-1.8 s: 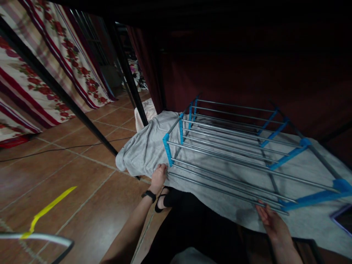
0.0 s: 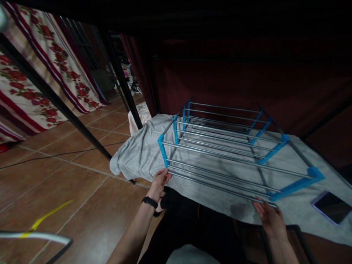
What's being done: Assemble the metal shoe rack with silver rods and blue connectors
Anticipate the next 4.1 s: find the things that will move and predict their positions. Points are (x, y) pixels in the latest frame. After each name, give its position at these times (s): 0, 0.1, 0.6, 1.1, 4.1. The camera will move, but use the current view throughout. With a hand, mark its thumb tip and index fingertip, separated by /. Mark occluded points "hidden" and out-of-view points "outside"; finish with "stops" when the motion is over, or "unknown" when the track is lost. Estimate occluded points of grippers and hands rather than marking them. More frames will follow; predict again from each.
silver metal rod: (217, 188) (217, 188) (214, 185) (211, 183) (215, 193)
left hand: (168, 170)/(167, 170) (168, 171)/(167, 170) (167, 171)/(166, 169) (167, 172)/(166, 171) (197, 189)/(201, 176)
right hand: (263, 204)/(269, 203) (264, 204)/(271, 202) (264, 202)/(269, 202) (265, 200)/(272, 201) (274, 231)/(275, 228)

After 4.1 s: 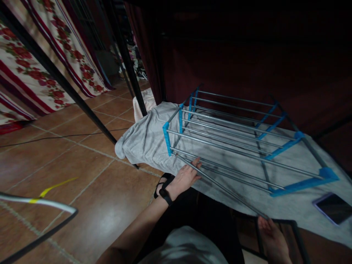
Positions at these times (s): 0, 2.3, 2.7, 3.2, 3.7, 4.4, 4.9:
silver metal rod: (216, 183) (213, 188) (210, 183) (214, 184) (214, 184) (200, 179) (196, 174)
left hand: (199, 178)/(203, 166) (170, 165)/(170, 162) (163, 170)/(164, 166) (162, 175)/(164, 172) (163, 179)/(162, 175) (178, 172)/(177, 169) (196, 173)/(194, 170)

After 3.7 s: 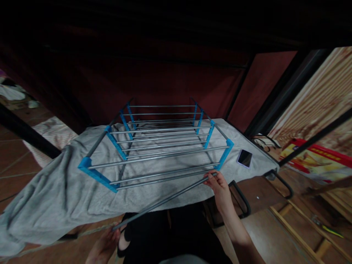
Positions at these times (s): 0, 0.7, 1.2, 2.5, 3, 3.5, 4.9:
silver metal rod: (173, 196) (159, 201) (153, 197) (181, 165) (173, 190) (175, 194) (181, 189)
left hand: (116, 232)/(114, 226) (129, 211)/(128, 207) (146, 200)/(146, 197) (155, 195)/(159, 188) (153, 205)/(163, 193) (157, 203)/(165, 196) (121, 208)/(126, 202)
right hand: (210, 176)/(209, 174) (213, 184)/(213, 183) (210, 194)/(210, 192) (191, 198)/(188, 196) (202, 188)/(201, 183) (208, 188)/(209, 187) (212, 182)/(213, 180)

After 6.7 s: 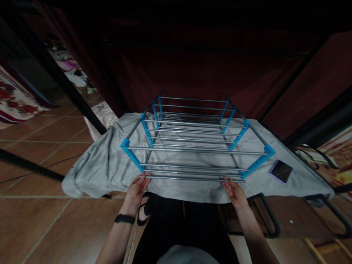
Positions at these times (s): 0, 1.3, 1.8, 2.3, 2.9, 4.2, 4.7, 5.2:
silver metal rod: (194, 179) (195, 181) (195, 183) (196, 184) (198, 185) (196, 184) stops
right hand: (229, 180)/(230, 180) (229, 183)/(231, 182) (232, 182)/(230, 183) (233, 183)/(233, 184) (237, 191)/(239, 189) unknown

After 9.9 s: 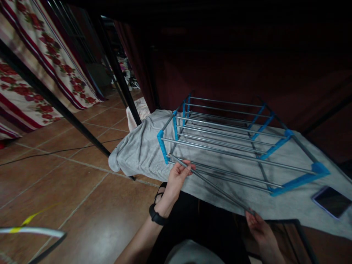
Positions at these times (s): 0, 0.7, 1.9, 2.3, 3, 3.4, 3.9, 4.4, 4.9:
silver metal rod: (210, 183) (207, 181) (189, 167) (187, 164) (184, 151) (187, 145) (199, 138) (207, 131) (210, 127)
left hand: (191, 167)/(190, 163) (195, 168)/(193, 164) (201, 171)/(198, 167) (202, 172)/(199, 167) (206, 174)/(203, 169) (209, 178)/(208, 174) (213, 181)/(213, 176) (217, 184)/(217, 178) (217, 184)/(218, 179)

